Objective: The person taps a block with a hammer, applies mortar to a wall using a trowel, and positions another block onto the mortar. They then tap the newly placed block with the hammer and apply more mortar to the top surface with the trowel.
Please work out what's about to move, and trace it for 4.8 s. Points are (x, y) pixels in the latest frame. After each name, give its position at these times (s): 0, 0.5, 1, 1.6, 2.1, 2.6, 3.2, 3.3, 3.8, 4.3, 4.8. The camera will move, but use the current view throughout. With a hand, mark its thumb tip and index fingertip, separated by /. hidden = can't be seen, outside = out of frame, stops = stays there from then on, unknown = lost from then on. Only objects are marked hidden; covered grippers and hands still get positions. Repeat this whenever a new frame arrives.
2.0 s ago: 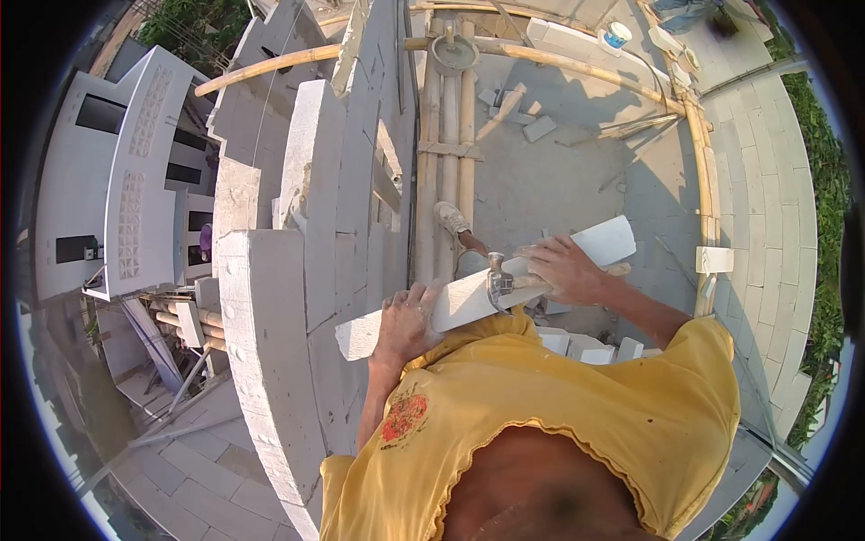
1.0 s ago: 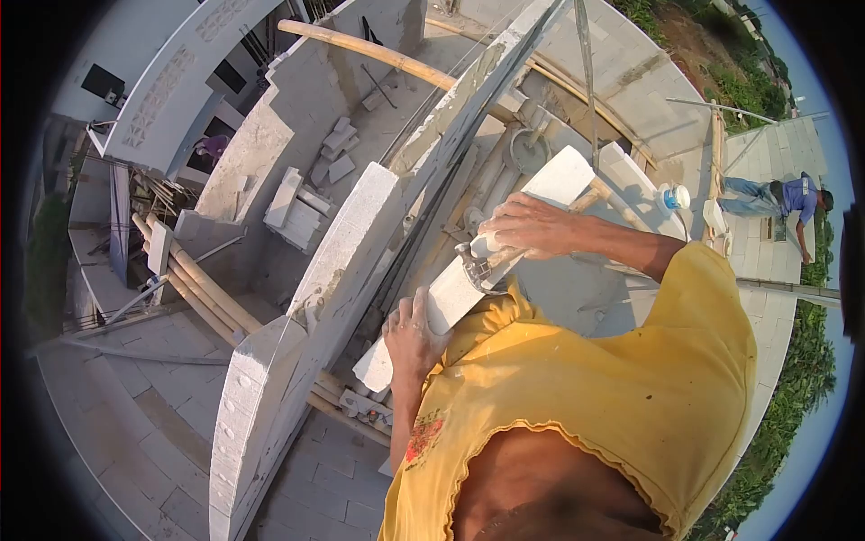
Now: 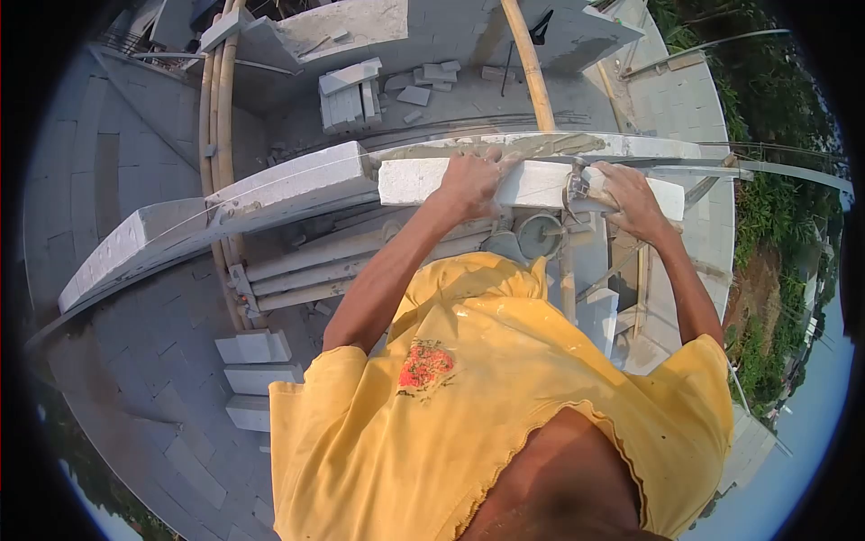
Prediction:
white concrete block: (530, 187) (537, 126) (512, 127) (508, 135) (500, 133) (500, 137) (504, 137) stops
wooden-handled claw hammer: (592, 197) (579, 124) (549, 124) (541, 130) (543, 130) (541, 130) stops
left hand: (502, 212)/(515, 158) (507, 147)/(517, 99) (475, 151)/(489, 102) (466, 160)/(480, 111) (435, 155)/(464, 114) (372, 178)/(370, 131) (376, 182)/(373, 133) (376, 181)/(375, 134) (379, 174)/(373, 133) (394, 176)/(391, 126) (398, 172)/(394, 126)
right hand: (611, 214)/(600, 178) (599, 140)/(585, 112) (569, 135)/(552, 109) (562, 142)/(544, 115) (563, 147)/(545, 116) (561, 148)/(544, 119) (561, 147)/(541, 114) (560, 146)/(542, 115) (553, 149)/(546, 125) (549, 149)/(544, 125) (558, 139)/(547, 131)

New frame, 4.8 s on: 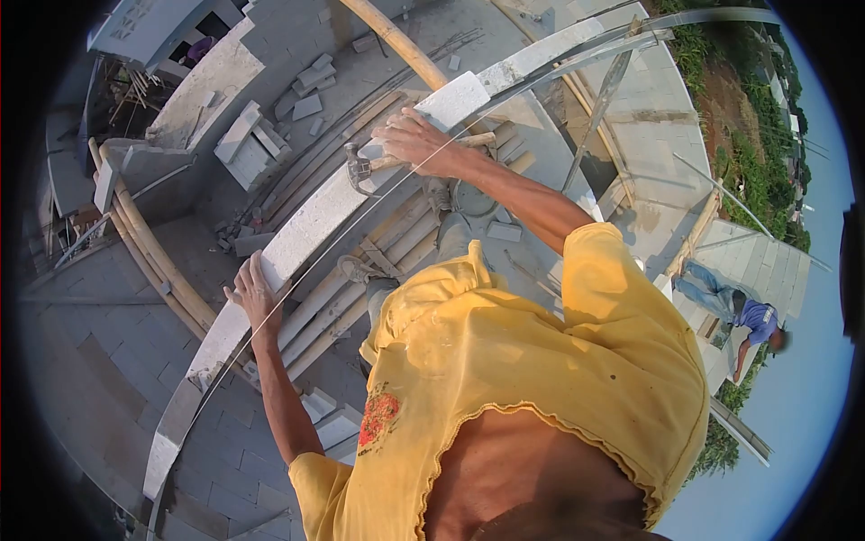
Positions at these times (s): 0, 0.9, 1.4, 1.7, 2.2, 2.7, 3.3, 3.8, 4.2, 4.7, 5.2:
white concrete block: (354, 185) (371, 171) (369, 168) (364, 169) (366, 171) (358, 180) (338, 208) (365, 185) (404, 147) (399, 148) (350, 189)
wooden-handled claw hammer: (381, 162) (424, 77) (447, 34) (569, 89) (519, 94) (520, 101) (296, 276) (455, 198) (572, 91) (501, 102) (417, 176)
left hand: (288, 283)/(256, 252) (285, 286)/(257, 252) (286, 283)/(257, 253) (287, 286)/(258, 251) (287, 286)/(258, 253) (284, 295)/(251, 260) (274, 302)/(242, 274) (315, 287)/(281, 237) (368, 209)/(357, 157) (366, 207)/(355, 156) (324, 245)/(303, 201)
right hand: (405, 150)/(389, 150) (430, 78)/(419, 72) (456, 50)/(455, 30) (570, 89)/(568, 84) (518, 98)/(521, 94) (518, 124)/(525, 106) (324, 284)/(297, 274) (463, 230)/(469, 205) (569, 93)/(561, 97) (513, 122)/(514, 111) (432, 209)/(428, 179)

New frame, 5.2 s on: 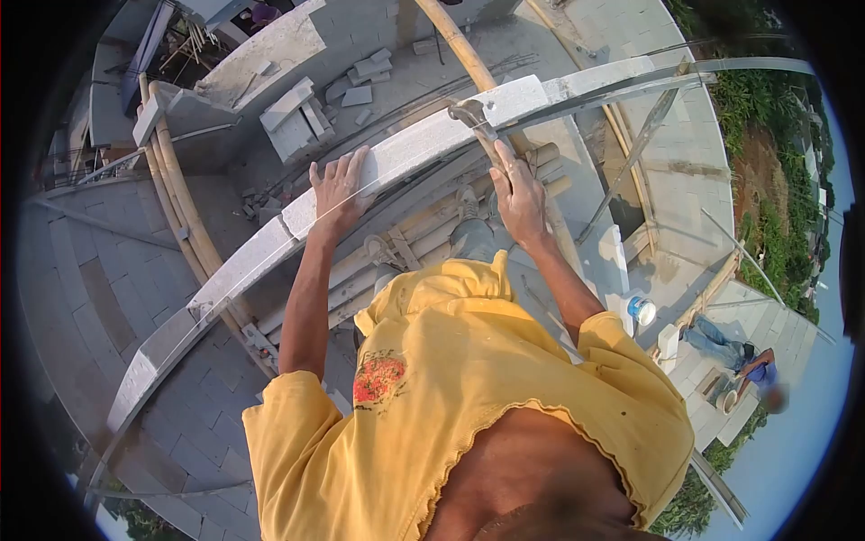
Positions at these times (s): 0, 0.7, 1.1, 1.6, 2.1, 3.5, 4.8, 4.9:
wooden-handled claw hammer: (484, 138) (467, 153) (460, 155) (344, 211) (389, 184) (574, 137) (503, 130) (513, 133)
left hand: (371, 197)/(363, 148) (372, 198)/(366, 150) (371, 198)/(364, 148) (304, 247)/(281, 208) (305, 246)/(283, 207) (454, 150)/(452, 107) (419, 173)/(415, 130) (417, 173)/(413, 131)
right hand: (490, 172)/(495, 141) (479, 176)/(487, 172) (468, 176)/(476, 174) (363, 238)/(357, 208) (396, 217)/(406, 185) (572, 118)/(563, 136) (513, 161)/(519, 134) (518, 166)/(530, 137)

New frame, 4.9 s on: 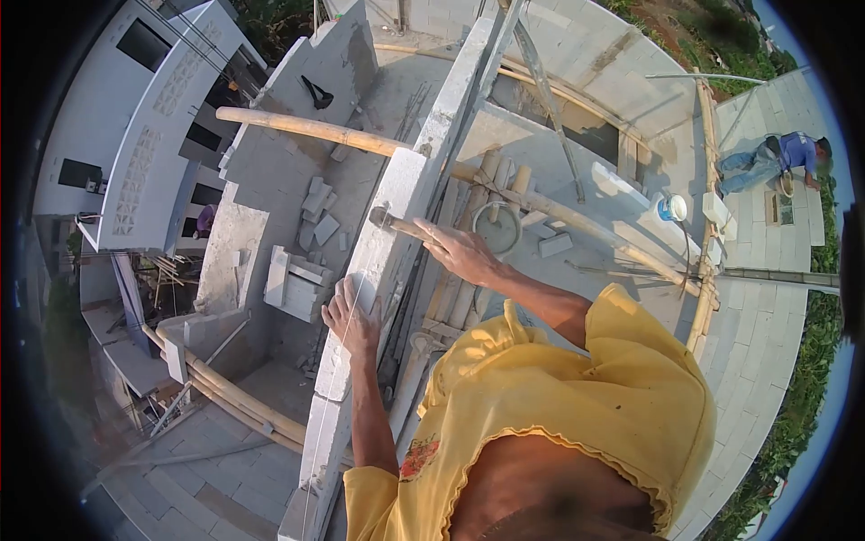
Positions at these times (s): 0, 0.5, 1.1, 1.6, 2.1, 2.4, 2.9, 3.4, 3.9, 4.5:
wooden-handled claw hammer: (404, 227) (466, 305) (434, 359) (441, 382) (445, 375) (443, 368) (428, 368) (419, 377) (452, 368) (450, 370)
mortar trowel: (493, 216) (493, 216) (493, 216) (493, 216) (506, 229) (510, 220) (501, 240) (505, 227) (472, 57) (465, 86)
left hand: (377, 302)/(347, 278) (444, 359)/(428, 339) (428, 328)/(434, 332) (449, 379)/(443, 379) (453, 374)/(442, 375) (451, 367)/(442, 369) (435, 368)/(425, 370) (429, 375)/(418, 377) (461, 363)/(452, 366) (462, 368)/(452, 369)
right hand: (430, 247)/(419, 218) (481, 322)/(484, 305) (489, 274)/(490, 266) (476, 216)/(480, 208) (510, 233)/(511, 233) (520, 231)/(525, 230) (501, 250)/(508, 255) (506, 236)/(517, 236) (471, 59)/(467, 68) (467, 87)/(461, 100)

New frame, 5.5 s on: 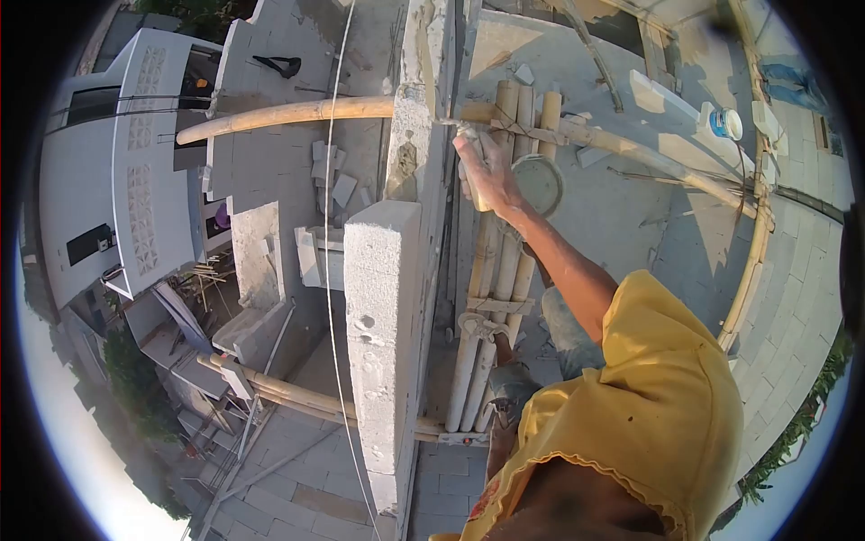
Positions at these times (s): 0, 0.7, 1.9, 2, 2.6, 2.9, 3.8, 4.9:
wooden-handled claw hammer: (501, 413) (481, 409) (493, 417) (492, 419) (491, 417) (494, 414) (502, 378) (481, 407)
mortar trowel: (446, 119) (543, 192) (416, 132) (424, 151) (418, 182) (420, 159) (465, 89) (546, 211)
left hand: (514, 418)/(501, 409) (499, 414)/(481, 409) (511, 426)/(501, 416) (511, 428)/(501, 419) (505, 422)/(497, 413) (509, 424)/(500, 414) (522, 386)/(507, 372) (496, 414)/(480, 406)
right hand: (456, 144)/(459, 155) (545, 216)/(548, 206) (422, 150)/(421, 159) (424, 166)/(423, 174) (429, 205)/(433, 217) (462, 207)/(473, 195) (515, 117)/(513, 93) (549, 237)/(560, 235)

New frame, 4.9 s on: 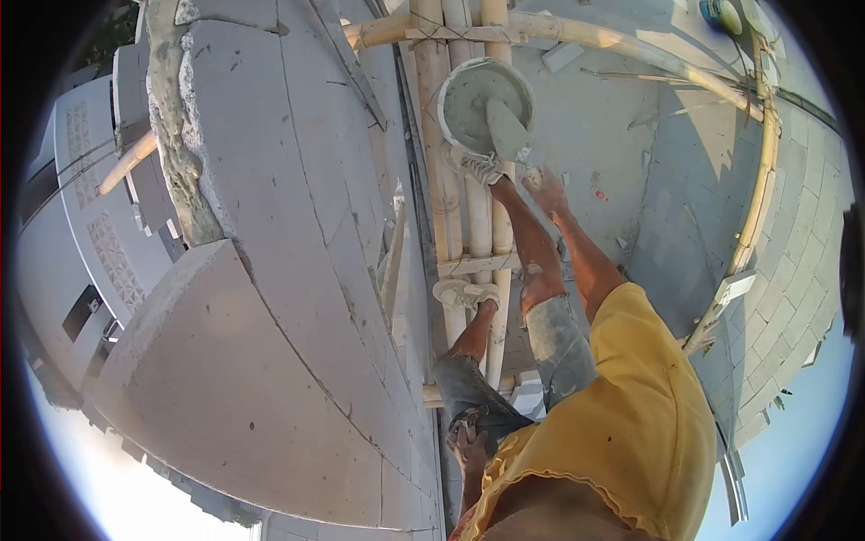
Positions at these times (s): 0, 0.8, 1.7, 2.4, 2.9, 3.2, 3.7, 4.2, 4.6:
wooden-handled claw hammer: (468, 426) (494, 434) (485, 436) (494, 429) (472, 425) (469, 425) (475, 436) (489, 449) (491, 429)
mortar trowel: (511, 138) hidden hidden outside (509, 107) (506, 127) (333, 180) (292, 285) (217, 247)
left hand: (488, 434)/(468, 423) (527, 433)/(508, 419) (514, 437)/(497, 422) (516, 443)/(495, 426) (493, 437)/(475, 423) (489, 433)/(472, 421) (496, 444)/(477, 427) (513, 454)/(496, 436) (510, 439)/(494, 422)

